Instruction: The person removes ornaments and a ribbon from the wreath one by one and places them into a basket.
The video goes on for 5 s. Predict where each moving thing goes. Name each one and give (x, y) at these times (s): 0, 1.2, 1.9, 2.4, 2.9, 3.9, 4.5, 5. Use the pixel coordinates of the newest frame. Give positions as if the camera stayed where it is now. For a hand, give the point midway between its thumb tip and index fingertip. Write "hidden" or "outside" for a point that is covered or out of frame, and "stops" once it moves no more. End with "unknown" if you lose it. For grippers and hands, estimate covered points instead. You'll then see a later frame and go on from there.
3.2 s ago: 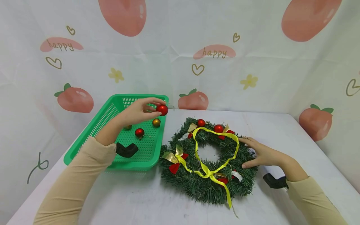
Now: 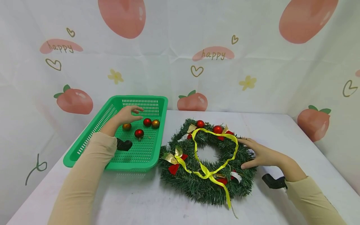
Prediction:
red ball ornament: (200, 124) (200, 124) (200, 124) (200, 124) (200, 124) (200, 121) (197, 116) (192, 118)
left hand: (141, 114) (186, 114) (201, 112) (202, 112) (202, 120) (201, 121) (198, 116) (192, 118)

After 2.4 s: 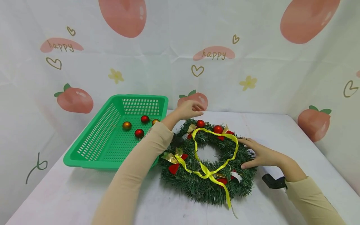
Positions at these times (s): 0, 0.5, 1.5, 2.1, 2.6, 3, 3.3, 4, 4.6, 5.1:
red ball ornament: (201, 124) (201, 124) (200, 121) (197, 116) (193, 118) (193, 122) (191, 123) (177, 119) (165, 116) (157, 114)
left hand: (202, 112) (202, 119) (201, 121) (198, 115) (192, 118) (192, 122) (190, 123) (174, 119) (161, 117) (154, 113)

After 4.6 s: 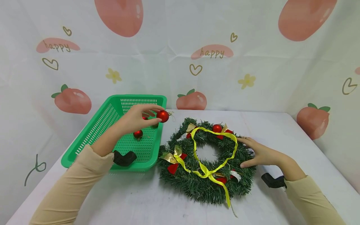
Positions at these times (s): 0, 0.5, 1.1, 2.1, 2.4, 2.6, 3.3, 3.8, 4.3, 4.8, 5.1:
red ball ornament: (163, 116) (155, 114) (145, 112) (138, 117) (137, 124) stops
left hand: (160, 117) (152, 113) (142, 111) (136, 117) (132, 116) (134, 114) (166, 114) (190, 119) (214, 120) (222, 120) (223, 122)

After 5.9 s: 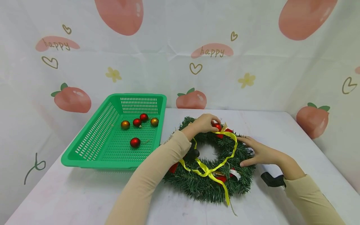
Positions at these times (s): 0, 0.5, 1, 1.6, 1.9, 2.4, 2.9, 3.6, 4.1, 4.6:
red ball ornament: (217, 127) (218, 125) (216, 127) (207, 128) (200, 128) (187, 124) (174, 118) (161, 117) (154, 115) (150, 112)
left hand: (219, 127) (220, 125) (219, 128) (208, 129) (201, 129) (186, 123) (172, 118) (159, 117) (152, 114) (148, 112)

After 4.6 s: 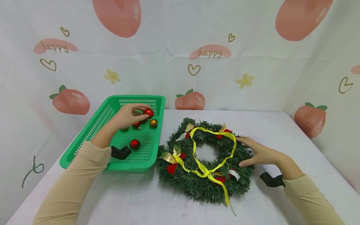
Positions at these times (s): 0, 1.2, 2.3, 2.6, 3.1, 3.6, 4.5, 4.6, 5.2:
red ball ornament: (148, 114) (140, 117) (145, 127) stops
yellow ribbon: (207, 173) (207, 173) (207, 173) (207, 173) (207, 173) (207, 173) (209, 172) (209, 172) (209, 164)
left hand: (146, 113) (140, 117) (158, 116) (175, 129) (198, 158) (209, 174) (208, 176) (208, 174) (208, 167)

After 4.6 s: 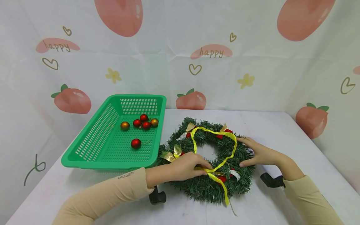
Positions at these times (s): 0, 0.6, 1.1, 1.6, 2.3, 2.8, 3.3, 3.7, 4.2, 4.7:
yellow ribbon: (209, 171) (209, 164) (210, 153) (208, 144) (206, 133) (197, 130) (190, 127) (185, 122) (178, 117) (169, 108)
left hand: (208, 174) (208, 167) (206, 156) (205, 145) (203, 127) (198, 115) (190, 106) (181, 97) (172, 88) (162, 79)

